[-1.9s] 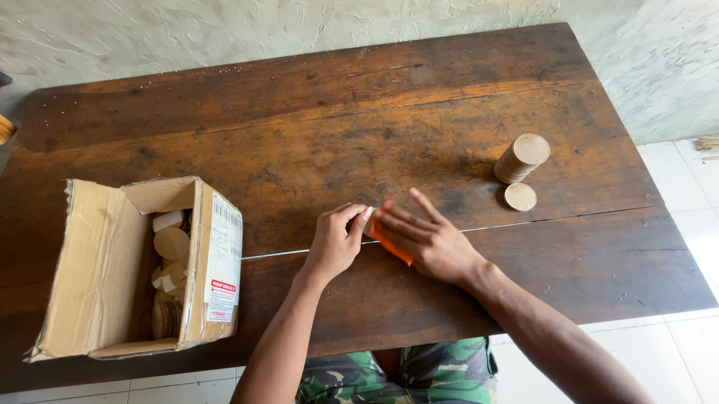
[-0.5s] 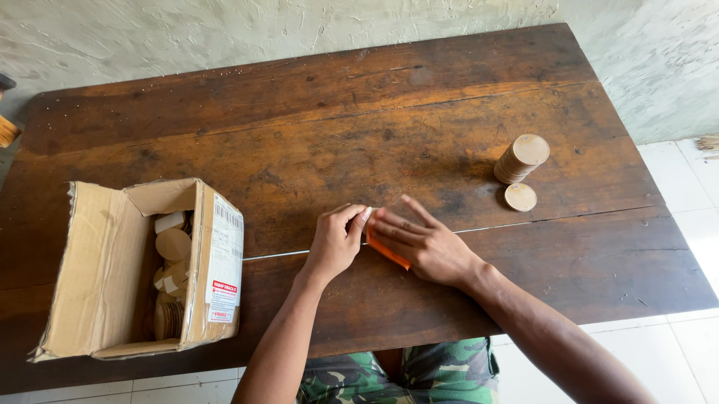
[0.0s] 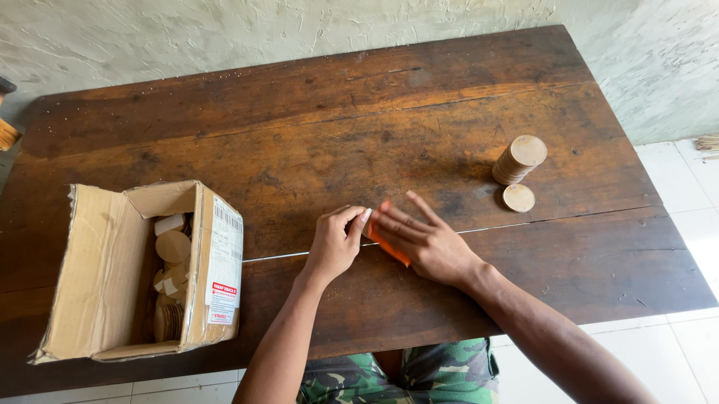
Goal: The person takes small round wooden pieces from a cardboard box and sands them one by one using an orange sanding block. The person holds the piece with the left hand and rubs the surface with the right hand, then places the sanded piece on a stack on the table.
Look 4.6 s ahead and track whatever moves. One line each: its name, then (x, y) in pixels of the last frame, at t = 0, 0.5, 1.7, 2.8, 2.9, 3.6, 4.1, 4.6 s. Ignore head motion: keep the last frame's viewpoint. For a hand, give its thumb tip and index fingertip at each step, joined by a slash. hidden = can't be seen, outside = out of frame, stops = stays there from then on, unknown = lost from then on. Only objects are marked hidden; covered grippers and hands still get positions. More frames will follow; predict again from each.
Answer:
round wooden disc: (367, 223) (368, 223) (373, 218) (369, 212) (369, 211) (373, 207) stops
orange sanding block: (389, 245) (389, 242) (389, 251) (389, 241) (392, 238) (391, 239) (389, 238) (394, 229)
right hand: (393, 243)/(374, 231) (392, 241)/(374, 228) (392, 250)/(371, 238) (391, 240)/(373, 225) (397, 237)/(377, 221) (392, 240)/(374, 221) (394, 237)/(374, 220) (399, 230)/(381, 210)

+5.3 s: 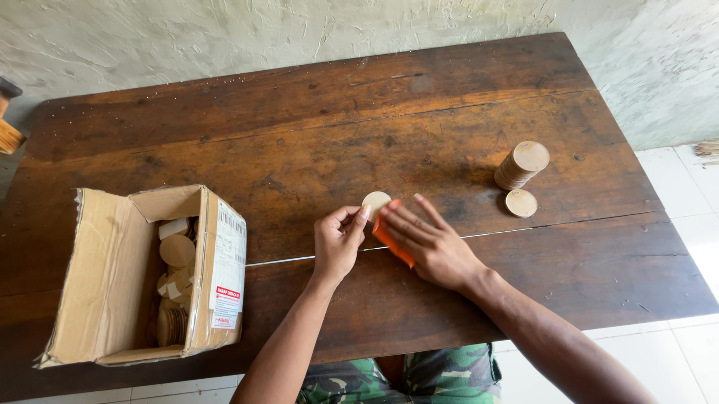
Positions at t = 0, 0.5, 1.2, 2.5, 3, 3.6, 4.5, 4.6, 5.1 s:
round wooden disc: (376, 205) (376, 206) (376, 211) (371, 224) (369, 227) (372, 227) (373, 212) stops
right hand: (397, 243)/(379, 225) (396, 242)/(378, 223) (396, 242)/(376, 224) (392, 253)/(372, 242) (394, 246)/(376, 232) (397, 247)/(380, 226) (394, 245)/(374, 230) (399, 239)/(381, 220) (391, 252)/(373, 235)

